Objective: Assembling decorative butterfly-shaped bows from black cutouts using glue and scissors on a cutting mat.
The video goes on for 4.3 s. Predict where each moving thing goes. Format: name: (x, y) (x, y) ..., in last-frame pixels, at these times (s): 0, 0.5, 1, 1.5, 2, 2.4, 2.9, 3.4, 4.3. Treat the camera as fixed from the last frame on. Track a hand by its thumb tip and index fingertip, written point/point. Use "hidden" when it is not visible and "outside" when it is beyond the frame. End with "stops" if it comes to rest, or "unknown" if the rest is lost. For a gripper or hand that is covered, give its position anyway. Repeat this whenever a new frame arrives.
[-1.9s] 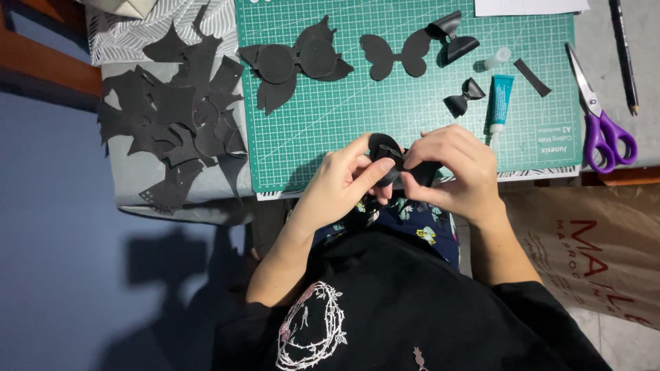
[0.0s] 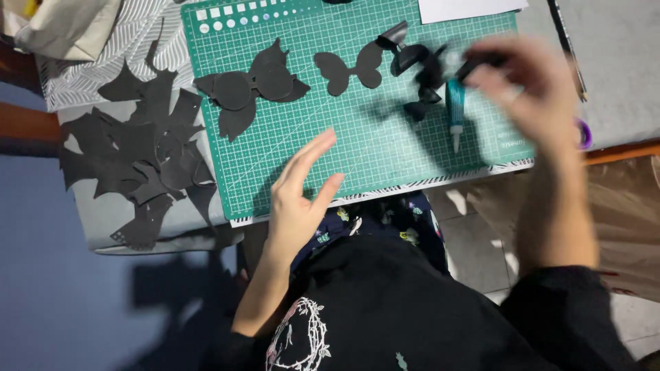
large black bow: (481, 62) (498, 34) (518, 2) outside outside outside hidden hidden hidden
flat black butterfly cutout: (350, 70) (350, 70) (350, 70) (348, 68) (339, 179) (335, 152) (335, 147) stops
teal glue tube: (456, 109) (456, 109) (456, 109) (456, 109) (451, 111) (488, 112) (442, 131) (403, 131) (370, 133)
left hand: (343, 177)/(333, 142) (320, 183)/(323, 181) (329, 190)/(326, 192) (374, 110)/(355, 65) (365, 212)/(353, 177) (331, 162)/(316, 142) (363, 188)/(339, 153) (398, 211)/(372, 160) (401, 206)/(368, 157)

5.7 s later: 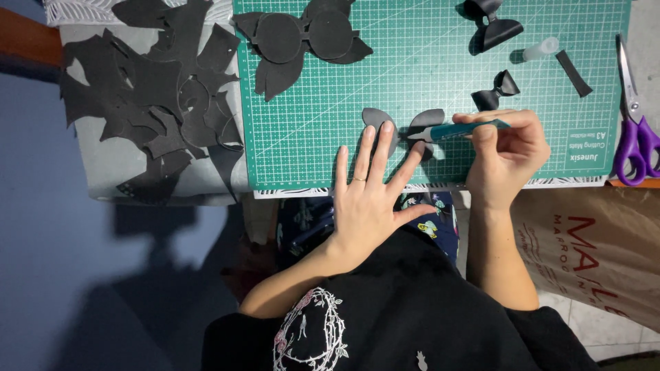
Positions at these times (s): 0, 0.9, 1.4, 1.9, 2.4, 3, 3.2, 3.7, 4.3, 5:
flat black butterfly cutout: (402, 132) (419, 142) stops
teal glue tube: (454, 131) (530, 111) (579, 98) stops
medium black bow loop: (493, 21) (501, 16) (450, 79) (436, 127) (416, 135) (410, 134) (410, 135) (410, 135) (412, 136) (426, 136)
left hand: (439, 206)/(422, 144) (400, 193)/(396, 192) (407, 146)/(389, 91) (418, 132)/(415, 130) (401, 130)/(387, 139) (392, 132)/(376, 146) (392, 132)/(374, 145) (391, 132)/(374, 147) (391, 132)/(375, 147) (396, 131)/(402, 126)
right hand: (487, 124)/(499, 122) (510, 55)/(516, 16) (463, 99)/(471, 56) (447, 128)/(457, 100) (431, 128)/(439, 108) (425, 135)/(434, 116) stops

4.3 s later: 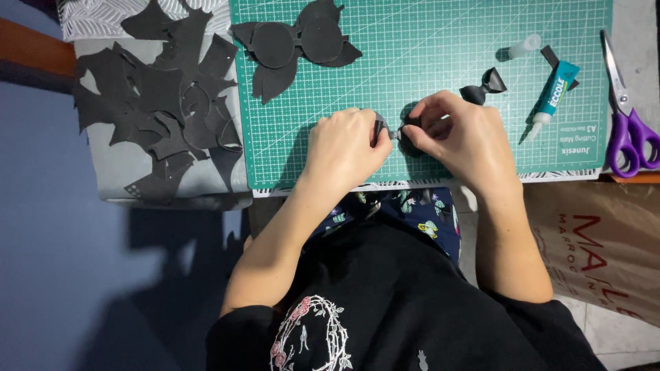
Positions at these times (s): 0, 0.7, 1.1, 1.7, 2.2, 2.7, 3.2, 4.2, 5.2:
teal glue tube: (554, 94) (554, 94) (554, 94) (554, 94) (554, 94) (569, 90) (574, 96) (460, 120) (431, 127)
left hand: (379, 132)/(364, 146) (382, 130)/(387, 125) (392, 163)/(398, 133) (403, 170)/(399, 131) (405, 172)/(397, 131) (407, 175)/(400, 133) (414, 182)/(400, 139) (439, 199)/(408, 143) (441, 202)/(408, 146)
right hand: (410, 134)/(417, 118) (407, 134)/(419, 115) (405, 132)/(419, 115) (405, 132)/(419, 113) (546, 102)/(598, 77) (563, 102)/(601, 66) (570, 100)/(595, 58) (493, 110)/(492, 106) (454, 123)/(463, 122)

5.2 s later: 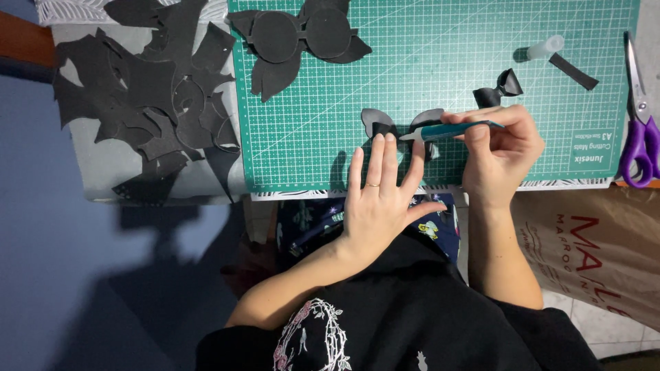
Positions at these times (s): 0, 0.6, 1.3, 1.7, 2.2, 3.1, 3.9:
teal glue tube: (449, 130) (448, 130) (453, 130) (452, 133) (565, 118) (611, 92) (611, 92)
small black bow loop: (498, 91) (498, 91) (498, 91) (498, 91) (498, 91) (501, 90) (491, 125)
left hand: (448, 204)/(418, 145) (447, 203)/(418, 147) (446, 204)/(420, 145) (445, 203)/(421, 144) (445, 200)/(422, 142) (445, 196)/(426, 139) (432, 162)/(424, 114)
right hand: (473, 126)/(481, 124) (473, 126)/(481, 124) (481, 125)/(488, 123) (469, 126)/(483, 127) (610, 98)/(615, 87) (524, 100)/(511, 78) (497, 154)/(509, 116)

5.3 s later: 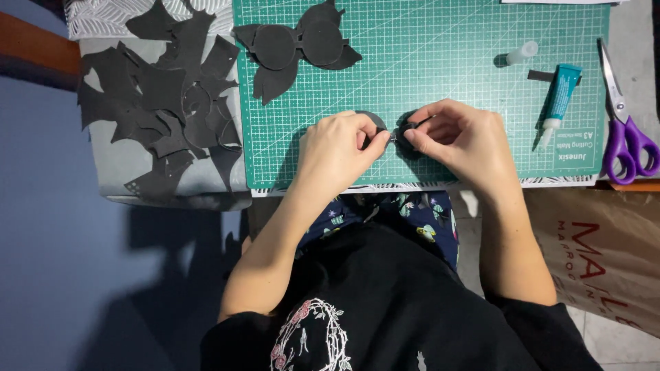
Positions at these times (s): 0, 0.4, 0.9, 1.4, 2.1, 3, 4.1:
flat black butterfly cutout: (394, 134) (394, 134) (394, 134) (395, 125) (397, 110) stops
medium black bow loop: (395, 138) (395, 138) (395, 138) (393, 130) (391, 117) stops
small black bow loop: (395, 134) (394, 135) (396, 133) (399, 129) (398, 118) (396, 124) (397, 124)
left hand: (382, 138)/(371, 149) (381, 139)/(369, 149) (382, 136)/(369, 144) (382, 131)/(389, 127) (383, 154)/(395, 112) (379, 157)/(392, 115) (378, 155)/(392, 114)
right hand: (410, 139)/(416, 122) (408, 140)/(417, 125) (407, 139)/(418, 123) (412, 130)/(408, 129) (410, 142)/(403, 123) (397, 164)/(398, 124) (398, 160)/(399, 122)

